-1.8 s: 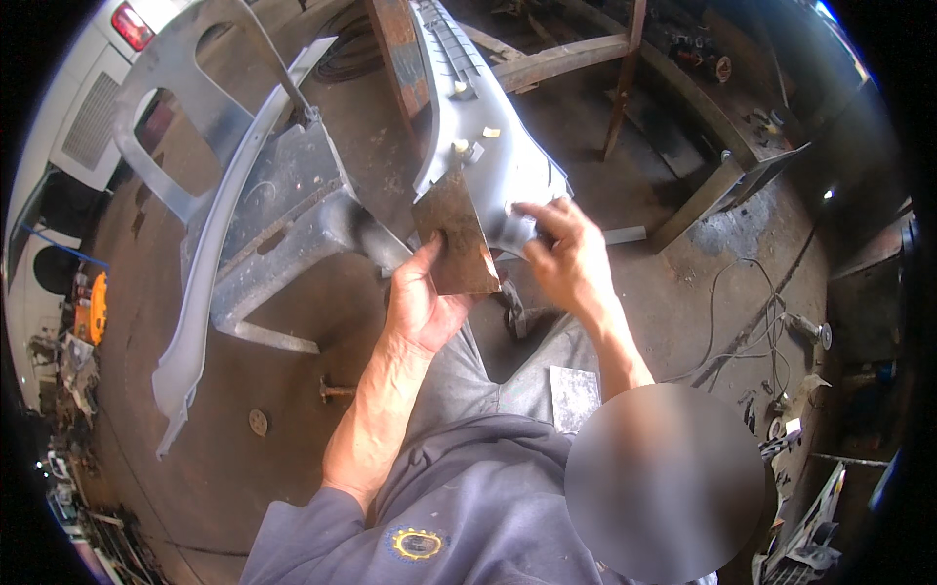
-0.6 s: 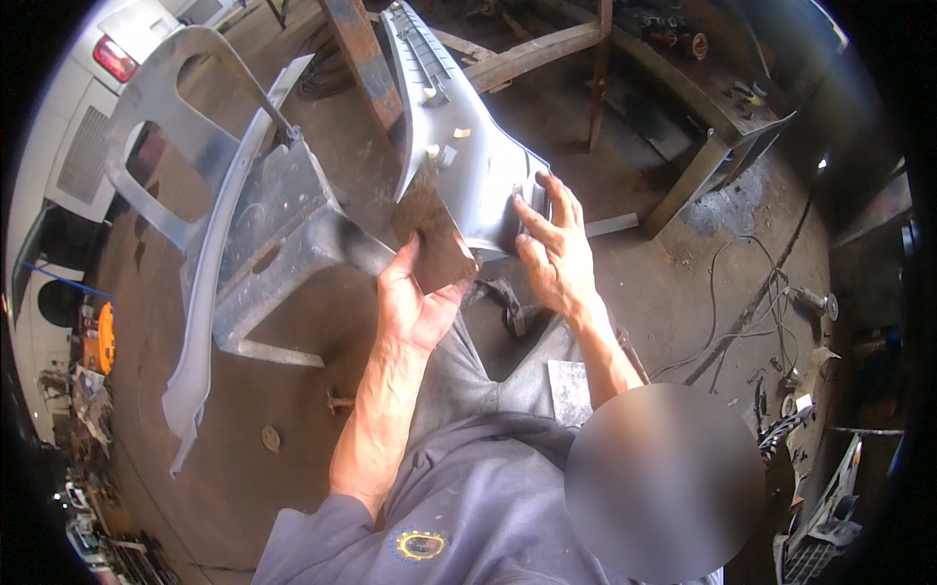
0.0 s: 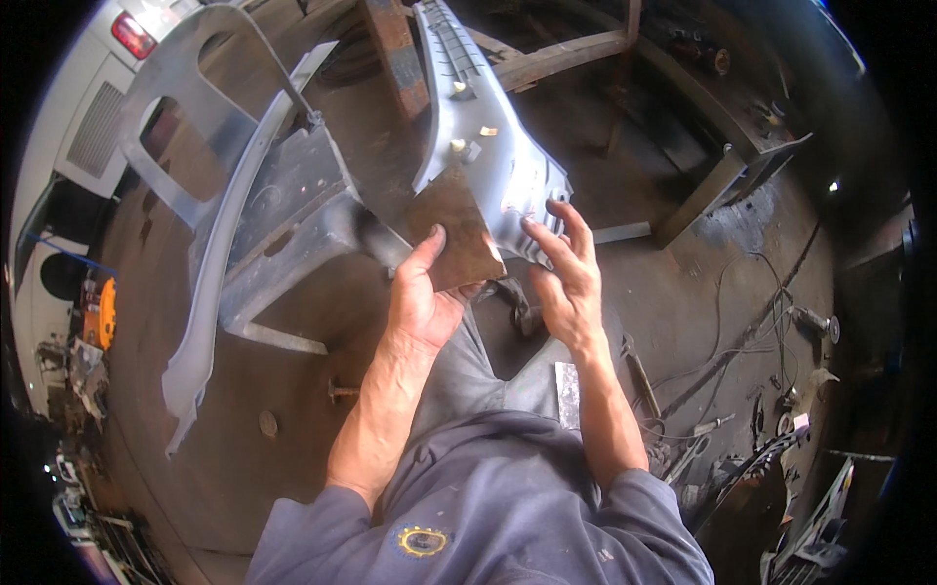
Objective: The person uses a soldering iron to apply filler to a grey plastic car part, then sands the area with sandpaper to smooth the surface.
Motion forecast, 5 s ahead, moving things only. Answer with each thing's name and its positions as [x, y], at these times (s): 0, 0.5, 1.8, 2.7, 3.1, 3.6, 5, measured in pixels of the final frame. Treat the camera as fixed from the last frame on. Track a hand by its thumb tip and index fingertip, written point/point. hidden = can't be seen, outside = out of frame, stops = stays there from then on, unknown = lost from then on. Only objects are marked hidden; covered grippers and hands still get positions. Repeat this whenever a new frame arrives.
large square metal filler plate: [454, 231] [451, 242] [460, 229] [456, 229] [450, 238] [548, 274] [492, 269]
small metal filler spreader: [567, 396] [567, 396] [567, 396] [567, 396] [567, 396] [567, 396] [597, 305]
left hand: [433, 226]/[462, 218] [436, 233]/[447, 219] [437, 228]/[456, 215] [436, 226]/[452, 215] [430, 235]/[450, 222] [514, 278]/[535, 249] [480, 288]/[477, 250]
right hand: [536, 275]/[526, 227] [529, 316]/[510, 274] [537, 196]/[525, 156] [537, 204]/[534, 171] [582, 231]/[580, 180] [577, 295]/[593, 274] [611, 344]/[617, 310]

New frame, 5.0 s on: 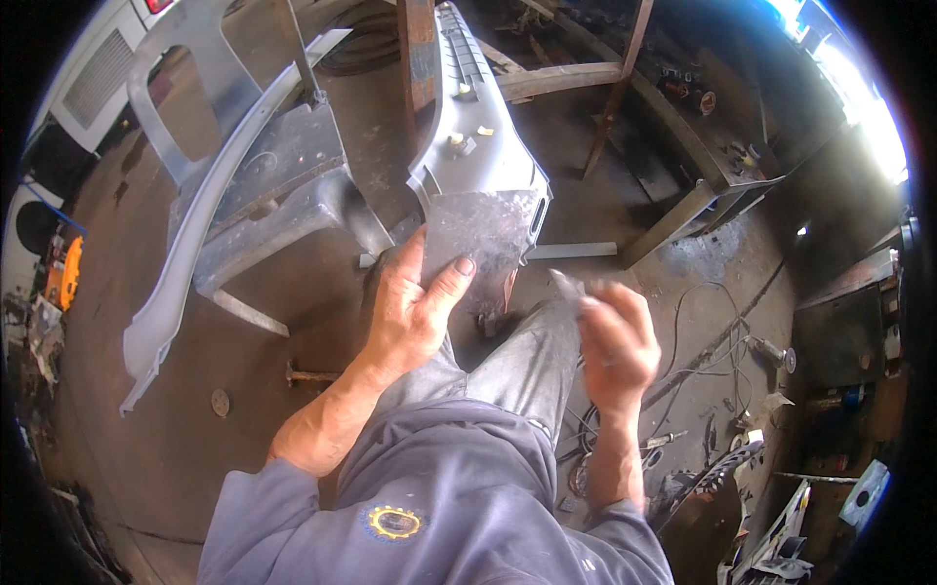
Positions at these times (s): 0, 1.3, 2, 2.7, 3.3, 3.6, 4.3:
grey plastic car trim panel: [476, 135] [476, 135] [476, 135] [480, 140] [470, 149] [466, 166] [473, 170]
large square metal filler plate: [476, 249] [391, 193] [258, 186] stops
small metal filler spreader: [570, 290] [513, 247] [519, 175] [507, 231] [575, 435] stops
left hand: [466, 262]/[465, 229] [395, 220]/[369, 174] [390, 243]/[432, 238] [419, 215]/[463, 219] [434, 161]/[452, 147] [424, 175]/[446, 162] [403, 218]/[445, 198]
right hand: [578, 331]/[588, 296] [552, 286]/[525, 257] [544, 198]/[529, 171] [523, 277]/[509, 238] [587, 456]/[611, 459] [622, 584]/outside [617, 403]/[617, 392]

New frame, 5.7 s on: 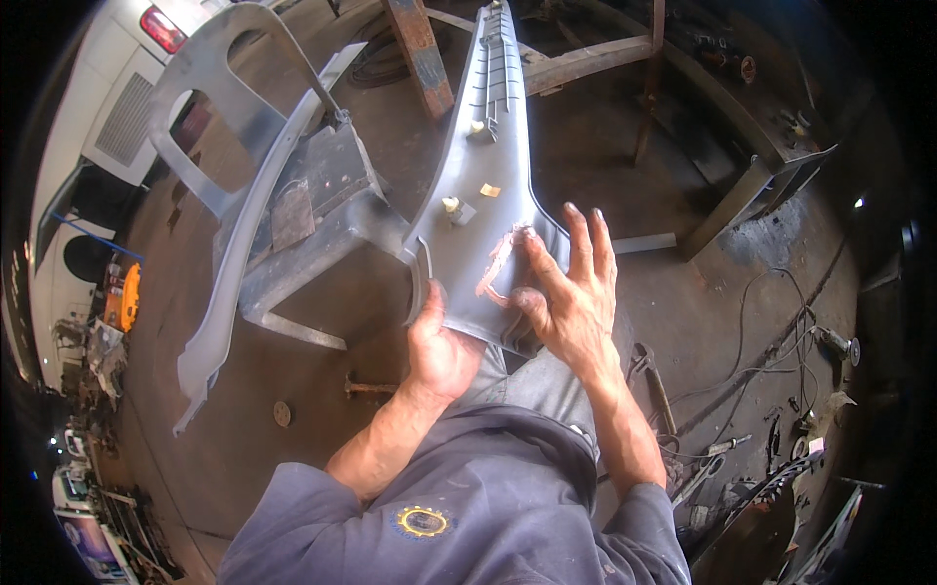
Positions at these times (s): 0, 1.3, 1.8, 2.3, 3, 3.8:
grey plastic car trim panel: [483, 197] [487, 199] [486, 201] [482, 199] [462, 212] [493, 200]
left hand: [430, 275]/[471, 245] [428, 275]/[476, 247] [424, 271]/[476, 243] [418, 264]/[477, 238] [395, 250]/[442, 231] [422, 267]/[469, 249]
right hand: [505, 297]/[532, 237] [516, 308]/[531, 264] [544, 304]/[538, 263] [528, 335]/[524, 309] outside [702, 527]/[706, 526]

